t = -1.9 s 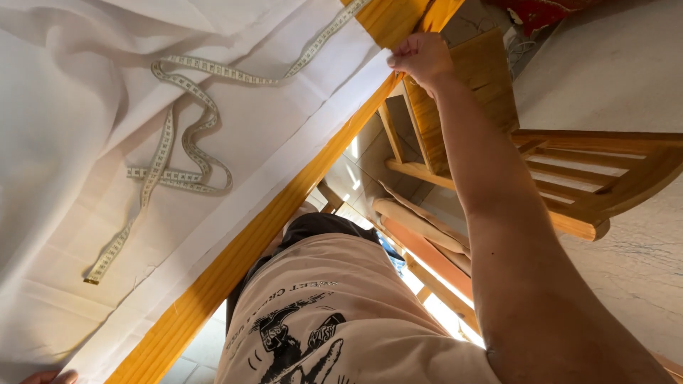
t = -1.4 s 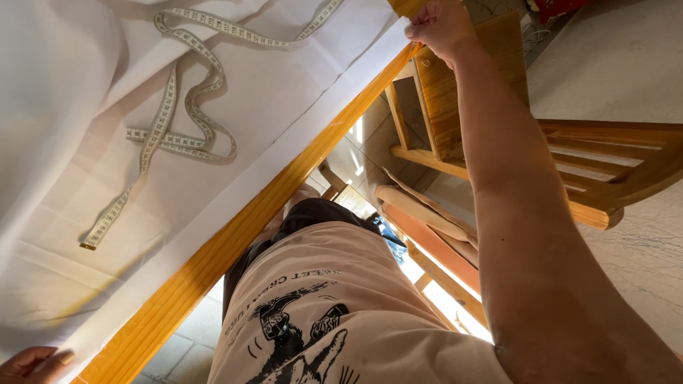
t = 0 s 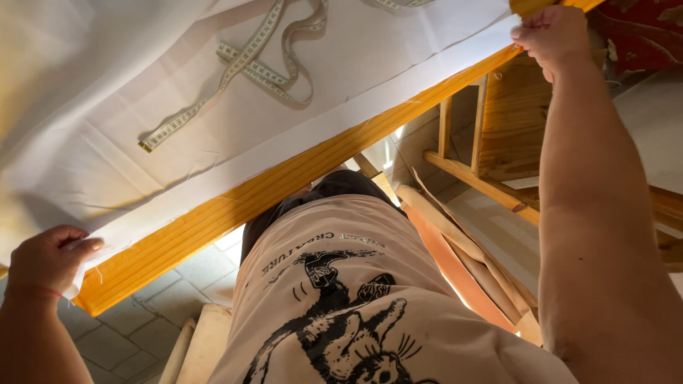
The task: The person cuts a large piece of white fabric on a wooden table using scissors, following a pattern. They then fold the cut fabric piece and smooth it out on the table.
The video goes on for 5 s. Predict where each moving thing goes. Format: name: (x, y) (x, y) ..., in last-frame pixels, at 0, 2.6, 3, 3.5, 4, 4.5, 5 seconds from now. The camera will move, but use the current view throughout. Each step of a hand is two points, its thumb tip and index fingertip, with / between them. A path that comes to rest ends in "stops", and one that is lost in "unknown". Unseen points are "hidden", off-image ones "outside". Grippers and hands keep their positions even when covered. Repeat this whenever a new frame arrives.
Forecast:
narrow white fabric strip: (309, 130) (333, 100) (349, 115) stops
left hand: (98, 243)/(89, 244) (211, 180)/(184, 155) (455, 111)/(423, 66) (460, 117)/(423, 60) (387, 140)/(344, 97) (369, 136)/(325, 99) (363, 135)/(316, 95)
right hand: (513, 36)/(518, 34) (511, 19)/(511, 15) (520, 3)/outside (523, 79)/(484, 40) (520, 78)/(482, 37) (512, 82)/(482, 39) (512, 77)/(484, 33)

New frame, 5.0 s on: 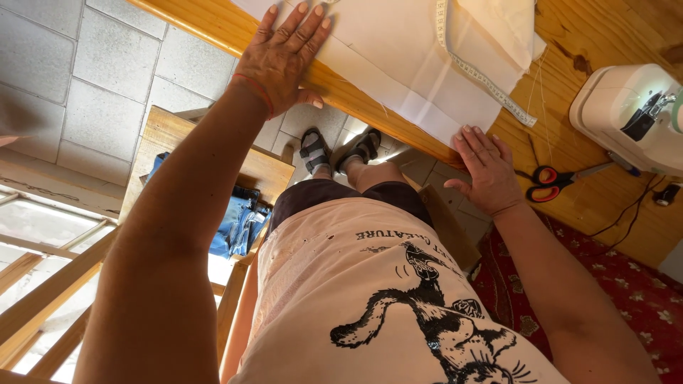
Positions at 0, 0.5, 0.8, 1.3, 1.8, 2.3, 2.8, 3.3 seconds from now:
narrow white fabric strip: (341, 59) (341, 59) (341, 59) (346, 59) (357, 32) (376, 77) outside outside
measuring tape: (457, 62) (457, 62) (457, 62) (457, 62) (457, 62) (457, 62) outside hidden
left hand: (323, 99)/(330, 23) (338, 123)/(350, 48) (343, 131)/(361, 61) (401, 158)/(420, 87) (455, 121)/(468, 99) outside outside outside
right hand: (444, 183)/(458, 137) (450, 185)/(457, 136) (453, 186)/(451, 139) (485, 143)/(471, 139) (545, 94)/(560, 77) (484, 92)/(514, 41) outside (632, 55)/(617, 50)

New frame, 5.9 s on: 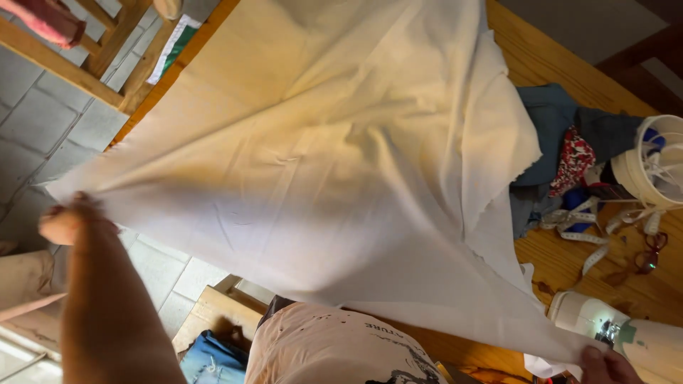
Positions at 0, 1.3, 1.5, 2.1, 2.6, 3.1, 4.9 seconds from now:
large white fabric: (331, 160) (432, 216) (432, 214) (420, 208) (454, 198) (474, 194) (407, 186)
left hand: (109, 205)/(86, 197) (446, 290)/(464, 298) (446, 291)/(466, 300) (391, 274)/(390, 275) (280, 247)/(284, 225) (303, 261)/(334, 279) (222, 232)/(247, 223)
right hand: (575, 344)/(591, 351) (463, 292)/(471, 285) (463, 291)/(470, 280) (514, 272)/(515, 275) (660, 254)/(675, 268) outside (450, 351)/(456, 362)

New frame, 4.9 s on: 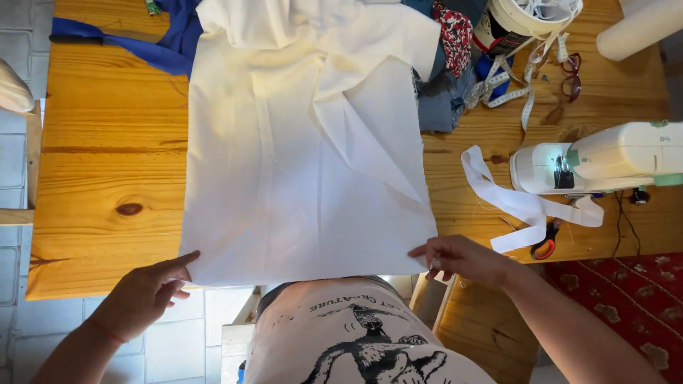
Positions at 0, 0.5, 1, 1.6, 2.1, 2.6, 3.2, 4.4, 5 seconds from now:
large white fabric: (307, 144) (275, 4) (307, 139) (315, 189) (328, 157) (329, 101) (351, 147) (330, 160) (326, 168)
left hand: (178, 278)/(200, 258) (106, 94)/(138, 62) (181, 253)/(201, 240) (199, 285)/(213, 280) (173, 238)/(172, 235) (120, 198)/(113, 194) outside (199, 202)/(194, 210) (183, 197)/(179, 204)
right hand: (428, 261)/(437, 266) (482, 79)/(481, 77) (430, 219)/(426, 220) (441, 246)/(435, 246) (465, 194)/(465, 193) (529, 144)/(531, 141) (662, 158)/(676, 157) (460, 189)/(458, 188) (467, 183)/(461, 186)

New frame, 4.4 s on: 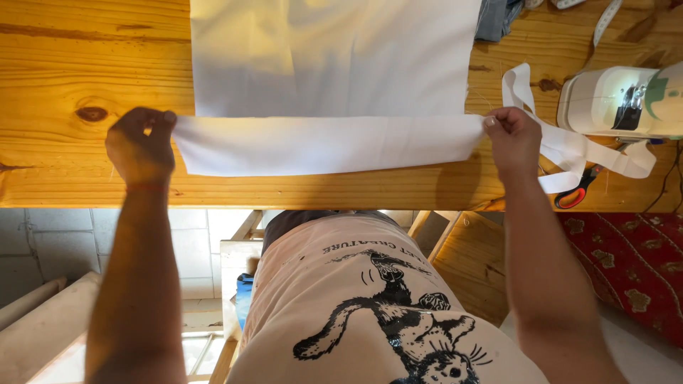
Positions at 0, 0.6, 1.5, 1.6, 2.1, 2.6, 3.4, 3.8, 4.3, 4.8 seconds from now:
large white fabric: (331, 69) (323, 81) (321, 147) (321, 149) (320, 148) (319, 144) (322, 145) (324, 146) (328, 140) (329, 119)
left hand: (168, 113)/(164, 122) (144, 105)/(139, 114) (205, 194)/(194, 182) (221, 190)/(210, 181) (324, 183)/(328, 178) (327, 186)/(325, 189) (377, 189)/(373, 191) (374, 190)/(366, 193) (388, 223)/(377, 197) (265, 206)/(214, 158)
right hand: (489, 120)/(487, 118) (502, 114)/(493, 118) (457, 183)/(450, 177) (454, 180)/(451, 172) (397, 182)/(391, 177) (397, 190)/(392, 186) (421, 189)/(422, 184) (421, 187)/(422, 187) (421, 192)/(422, 190) (409, 203)/(422, 154)

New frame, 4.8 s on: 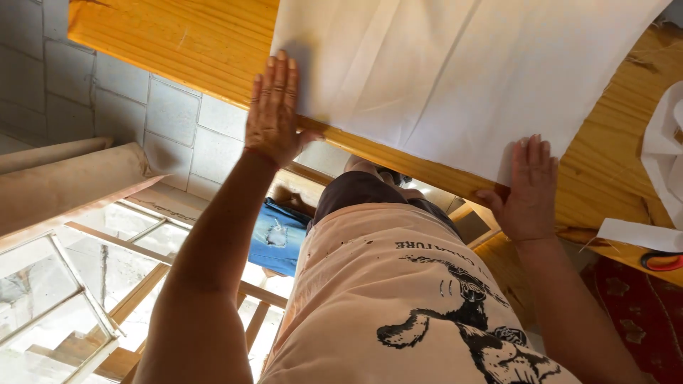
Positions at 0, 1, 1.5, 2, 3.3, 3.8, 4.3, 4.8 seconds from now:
large white fabric: (448, 69) (448, 69) (448, 69) (440, 34) (504, 21) (431, 27) (395, 30) (399, 35)
left hand: (324, 137)/(292, 63) (368, 92)/(371, 17) (393, 78)/(375, 11) (282, 8)/outside unknown
right hand: (478, 194)/(521, 145) (386, 140)/(438, 75) (461, 151)/(535, 127) (568, 155)/(581, 150) (548, 136)/(585, 132) (479, 135)/(547, 101) (462, 136)/(539, 106) (450, 146)/(524, 117)

